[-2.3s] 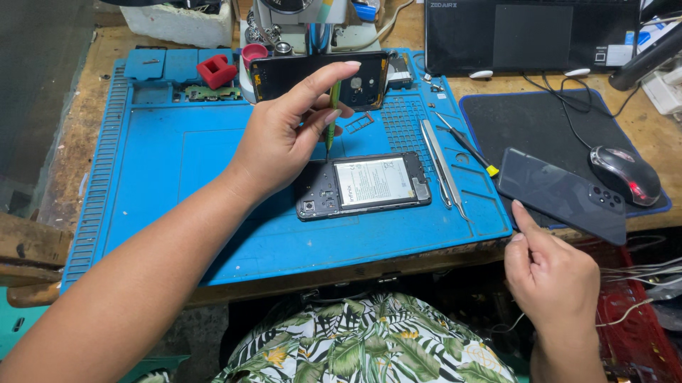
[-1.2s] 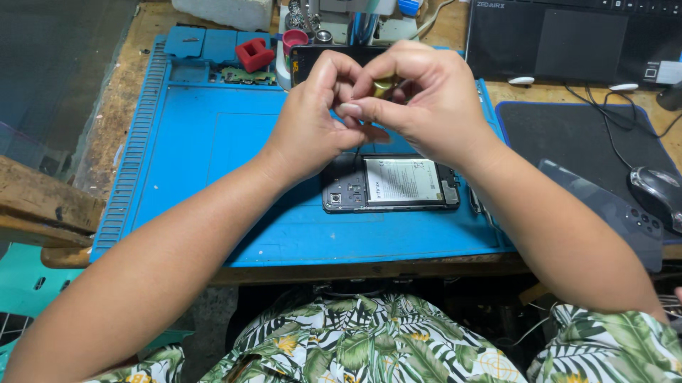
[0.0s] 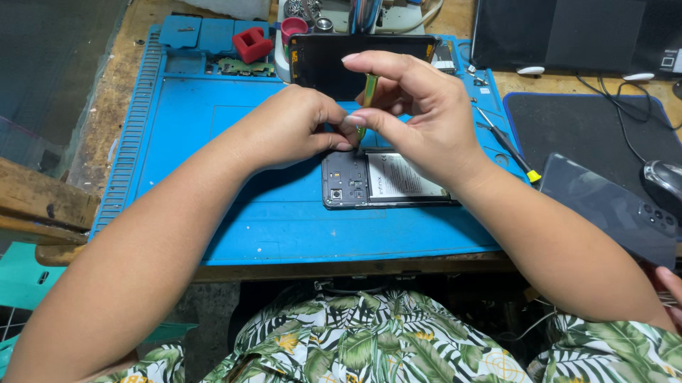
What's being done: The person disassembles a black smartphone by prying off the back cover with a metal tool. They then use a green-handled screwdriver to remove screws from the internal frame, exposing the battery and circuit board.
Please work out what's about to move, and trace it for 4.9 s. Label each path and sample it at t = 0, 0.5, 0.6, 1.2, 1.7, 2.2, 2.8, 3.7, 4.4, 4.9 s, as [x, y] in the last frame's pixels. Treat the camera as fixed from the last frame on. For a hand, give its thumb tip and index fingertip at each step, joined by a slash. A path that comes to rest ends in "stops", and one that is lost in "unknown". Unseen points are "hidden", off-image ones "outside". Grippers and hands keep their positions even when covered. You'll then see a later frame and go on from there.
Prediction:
green-handled screwdriver: [365, 109] [369, 106] [369, 102] [401, 68] [356, 103] [355, 105] [334, 113] [335, 109] [333, 108] [332, 115]
left hand: [347, 151]/[349, 141] [349, 150]/[354, 141] [348, 150]/[354, 142] [348, 136]/[347, 129] [345, 129]/[340, 116] [338, 120]/[337, 108] [322, 125]/[329, 106] [336, 135]/[355, 51] [340, 131]/[357, 57] [337, 140]/[347, 92]
right hand: [358, 120]/[351, 62] [355, 121]/[354, 57] [356, 120]/[361, 57] [377, 92]/[404, 25] [343, 127]/[351, 59] [342, 123]/[355, 64] [326, 127]/[319, 86] [336, 109]/[312, 85] [334, 105]/[316, 71] [335, 117]/[316, 79]

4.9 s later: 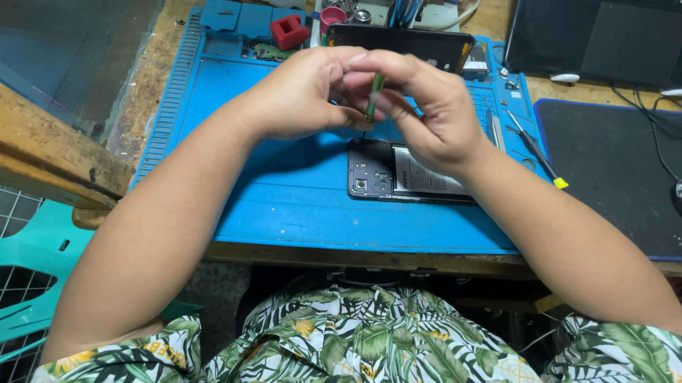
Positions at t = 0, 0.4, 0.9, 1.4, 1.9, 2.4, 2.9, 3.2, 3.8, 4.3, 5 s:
green-handled screwdriver: [372, 103] [379, 94] [379, 91] [374, 103] [376, 102] [378, 101] [395, 79] [420, 60] [376, 98] [368, 109] [363, 113]
left hand: [371, 130]/[385, 81] [372, 130]/[392, 76] [372, 135]/[378, 94] [353, 138]/[358, 126] [349, 139]/[358, 126] [350, 142]/[360, 129] [366, 137]/[367, 124] [371, 128]/[374, 116] [344, 133]/[350, 119] [341, 143]/[355, 124] [353, 137]/[374, 107]
right hand: [374, 105]/[361, 65] [378, 97]/[371, 55] [376, 100]/[371, 48] [371, 116]/[365, 65] [370, 110]/[364, 70] [370, 111]/[370, 64] [384, 93]/[403, 37] [399, 74]/[430, 19] [363, 115]/[374, 62] [362, 122]/[357, 78] [363, 121]/[352, 85]

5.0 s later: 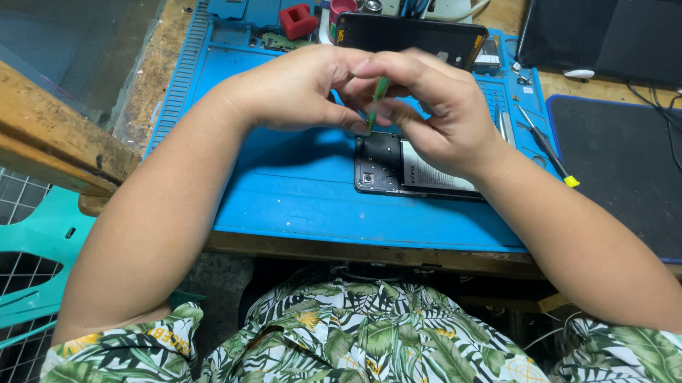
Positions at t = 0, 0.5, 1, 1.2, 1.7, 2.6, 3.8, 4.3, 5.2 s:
green-handled screwdriver: [375, 105] [381, 110] [383, 109] [379, 108] [372, 105] [380, 108] [429, 63] [425, 65] [373, 124]
left hand: [363, 131]/[385, 101] [368, 142]/[402, 88] [373, 138]/[413, 75] [377, 154]/[408, 81] [367, 146]/[379, 95] [350, 147]/[359, 128] [369, 136]/[368, 125] [362, 118]/[364, 108] [349, 135]/[357, 123]
right hand: [375, 114]/[365, 77] [375, 114]/[373, 86] [379, 119]/[371, 87] [383, 113]/[365, 85] [366, 133]/[361, 76] [373, 125]/[370, 67] [411, 78]/[451, 13] [408, 83]/[444, 16] [369, 146]/[357, 100]

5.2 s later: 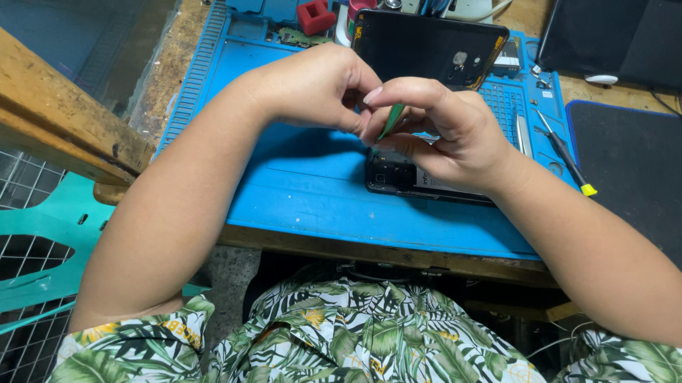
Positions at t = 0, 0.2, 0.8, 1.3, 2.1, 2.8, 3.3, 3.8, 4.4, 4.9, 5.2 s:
green-handled screwdriver: [389, 123] [387, 130] [387, 124] [387, 117] [392, 115] [395, 121] [395, 128] [391, 125] [437, 69] [435, 108] [422, 120]
left hand: [362, 134]/[371, 122] [357, 155]/[373, 132] [380, 162]/[437, 72] [377, 138]/[440, 72] [383, 155]/[422, 86] [375, 168]/[431, 96] [381, 156]/[437, 93] [358, 154]/[381, 120] [391, 145]/[401, 123] [398, 115]/[410, 108] [394, 121]/[407, 114]
right hand: [383, 146]/[374, 99] [382, 155]/[381, 111] [386, 131]/[373, 118] [396, 129]/[373, 103] [376, 135]/[376, 94] [389, 129]/[381, 93] [393, 134]/[381, 101] [389, 141]/[381, 83] [419, 87]/[453, 15] [428, 126]/[445, 64] [416, 138]/[429, 79]

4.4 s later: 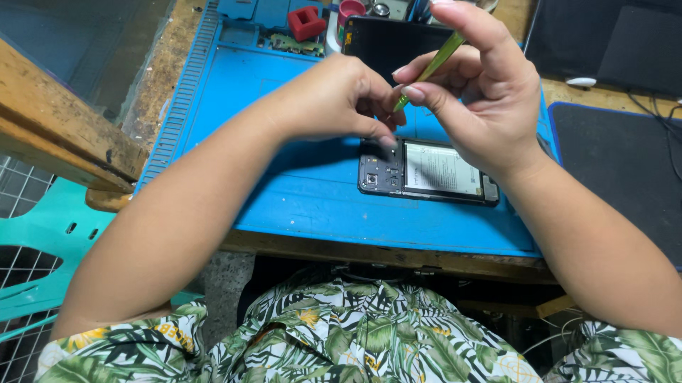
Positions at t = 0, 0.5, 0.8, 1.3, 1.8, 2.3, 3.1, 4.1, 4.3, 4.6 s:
green-handled screwdriver: [428, 71] [427, 110] [414, 121] [395, 139] [403, 128] [407, 127] [405, 125] [404, 130] [403, 128] [431, 100]
left hand: [385, 146]/[395, 124] [391, 117]/[403, 110] [388, 123]/[400, 115] [360, 145]/[382, 128] [390, 140]/[420, 82] [401, 159]/[442, 79] [384, 151]/[452, 75] [368, 173]/[383, 139] [363, 170]/[371, 143] [377, 165]/[389, 141]
right hand: [411, 89]/[443, 19] [421, 127]/[436, 66] [409, 139]/[420, 81] [393, 164]/[394, 117] [400, 135]/[399, 113] [395, 139]/[399, 112] [411, 131]/[392, 94] [402, 148]/[398, 93] [393, 145]/[389, 80] [409, 124]/[439, 52]

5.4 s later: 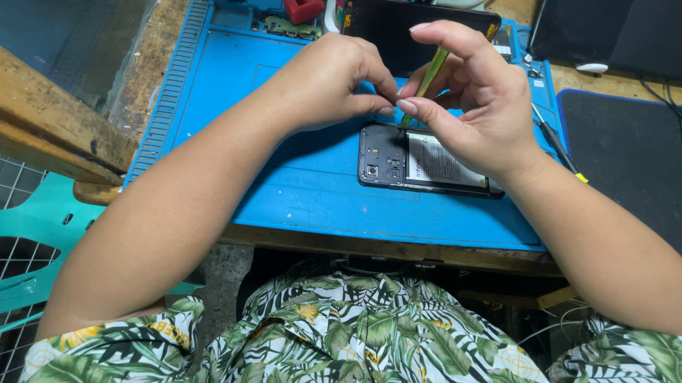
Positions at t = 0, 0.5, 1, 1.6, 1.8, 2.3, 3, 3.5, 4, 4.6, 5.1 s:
green-handled screwdriver: [424, 85] [424, 108] [421, 105] [425, 91] [427, 90] [422, 103] [414, 105] [416, 108] [428, 91] [424, 114] [421, 119]
left hand: [388, 116]/[393, 98] [391, 140]/[418, 89] [414, 129]/[447, 47] [407, 123]/[439, 57] [409, 133]/[439, 59] [397, 140]/[428, 76] [381, 141]/[394, 120] [378, 146]/[391, 129] [383, 147]/[395, 130] [388, 116]/[395, 105] [393, 115]/[405, 103]
right hand: [404, 108]/[422, 45] [412, 115]/[419, 84] [415, 110]/[408, 81] [413, 111]/[415, 61] [415, 99]/[418, 62] [413, 106]/[409, 67] [408, 113]/[401, 64] [417, 113]/[399, 69] [413, 109]/[426, 41] [411, 129]/[412, 74] [409, 133]/[407, 84]

